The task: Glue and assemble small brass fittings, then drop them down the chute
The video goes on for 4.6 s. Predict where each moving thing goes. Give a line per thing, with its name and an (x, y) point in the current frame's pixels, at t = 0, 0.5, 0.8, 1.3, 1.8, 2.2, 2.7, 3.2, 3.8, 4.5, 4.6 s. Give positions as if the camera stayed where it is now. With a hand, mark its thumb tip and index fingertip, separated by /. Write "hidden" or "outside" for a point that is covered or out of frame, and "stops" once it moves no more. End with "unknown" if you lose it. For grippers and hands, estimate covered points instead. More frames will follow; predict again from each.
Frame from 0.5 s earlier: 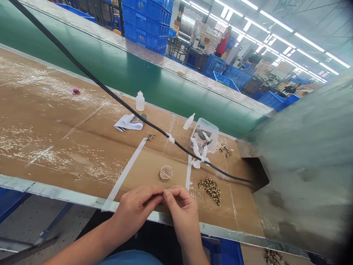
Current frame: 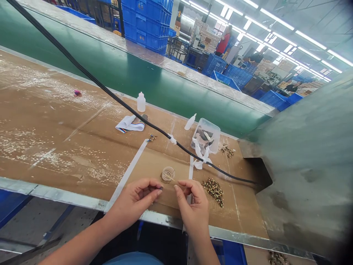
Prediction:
thin wooden toothpick: (172, 179) (171, 176) (173, 176) (169, 183) (164, 191) (168, 188) (172, 182) (171, 177) (172, 185) (168, 190) (168, 190)
left hand: (160, 192)/(163, 189) (156, 185)/(159, 183) (156, 186)/(159, 185) (157, 187)/(160, 185) (156, 188)/(159, 185) (157, 188)/(160, 187) (157, 189)/(160, 188) (158, 191)/(158, 183) (158, 189)/(160, 187) stops
right hand: (177, 188)/(178, 185) (176, 179)/(173, 180) (181, 178)/(179, 181) (181, 183)/(179, 189) (172, 196)/(168, 198) (179, 191)/(176, 193) (187, 182)/(183, 187) (178, 180)/(175, 180) (185, 188)/(184, 193) (179, 193)/(175, 197) (179, 192)/(176, 197)

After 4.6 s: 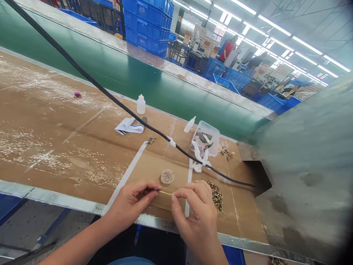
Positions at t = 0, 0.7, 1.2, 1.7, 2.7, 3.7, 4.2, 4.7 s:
thin wooden toothpick: (167, 194) (176, 177) (169, 179) stops
small dark blue piece: (157, 190) (159, 190) (159, 190) (161, 193) (167, 202) (167, 205) (167, 208) (166, 210)
small brass fitting: hidden hidden hidden (200, 190) (177, 201) (169, 205) (169, 207) (168, 208)
left hand: (156, 192)/(161, 190) (157, 193)/(160, 190) (158, 196)/(158, 188) (160, 199)/(160, 193) (163, 202)/(168, 203) (162, 203)/(167, 206) (160, 207)/(166, 210) (159, 207)/(164, 213)
right hand: (178, 196)/(175, 200) (184, 181)/(182, 183) (211, 192)/(206, 191) (205, 193)/(200, 192) (180, 202)/(179, 201) (172, 206)/(171, 209) (171, 209)/(170, 215) (170, 211)/(169, 217)

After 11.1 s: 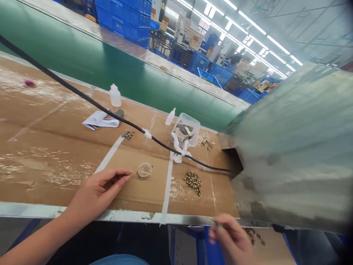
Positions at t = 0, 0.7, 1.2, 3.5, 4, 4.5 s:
small dark blue piece: hidden (145, 191) (140, 191) (129, 189) (129, 187) (133, 183)
left hand: (129, 180)/(131, 176) (133, 198)/(139, 192) (134, 196)/(140, 192) (134, 186)/(131, 187) (131, 186)/(130, 186) (134, 185)/(133, 181)

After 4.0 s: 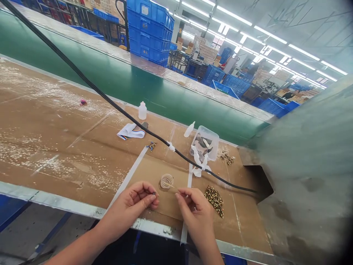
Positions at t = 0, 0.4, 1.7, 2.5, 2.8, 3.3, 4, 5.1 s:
thin wooden toothpick: (173, 187) (170, 184) (165, 191) (164, 197) (166, 195) (168, 183) stops
small dark blue piece: (154, 195) (157, 192) (156, 193) (156, 194) (157, 194) (156, 192) (158, 194) (161, 203)
small brass fitting: hidden hidden hidden hidden hidden hidden (205, 194) (176, 206)
left hand: (157, 194)/(155, 195) (159, 193)/(157, 190) (158, 196)/(158, 192) (156, 197)/(157, 194) (157, 196)/(158, 194) (157, 196)/(155, 191) (159, 198)/(157, 193) (159, 204)/(164, 202)
right hand: (180, 196)/(177, 193) (175, 188)/(171, 185) (177, 192)/(175, 199) (175, 204)/(170, 203) (179, 199)/(174, 201) (175, 189)/(171, 183) (208, 199)/(202, 194) (179, 209)/(178, 209)

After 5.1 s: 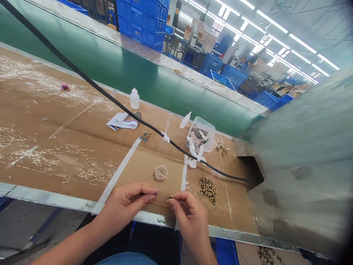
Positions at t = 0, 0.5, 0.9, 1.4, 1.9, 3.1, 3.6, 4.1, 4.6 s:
small dark blue piece: (155, 194) (157, 196) (158, 198) (158, 202) (158, 204) (155, 200) (160, 201) (159, 199) (155, 199)
small brass fitting: (170, 197) (160, 197) (161, 198) (160, 200) (160, 202) (157, 200) (161, 199) (162, 198) (159, 198)
left hand: (153, 196)/(158, 194) (155, 198)/(160, 198) (153, 196)/(159, 198) (149, 203)/(157, 203) (151, 201)/(157, 207) (152, 198)/(155, 203) (158, 198)/(159, 204) (153, 198)/(157, 204) (151, 197)/(155, 203)
right hand: (173, 200)/(172, 200) (162, 200)/(160, 201) (163, 200)/(161, 203) (162, 202)/(161, 208) (161, 205)/(160, 210) (162, 201)/(157, 207) (165, 202)/(161, 208) (162, 201)/(161, 205) (158, 200)/(161, 204)

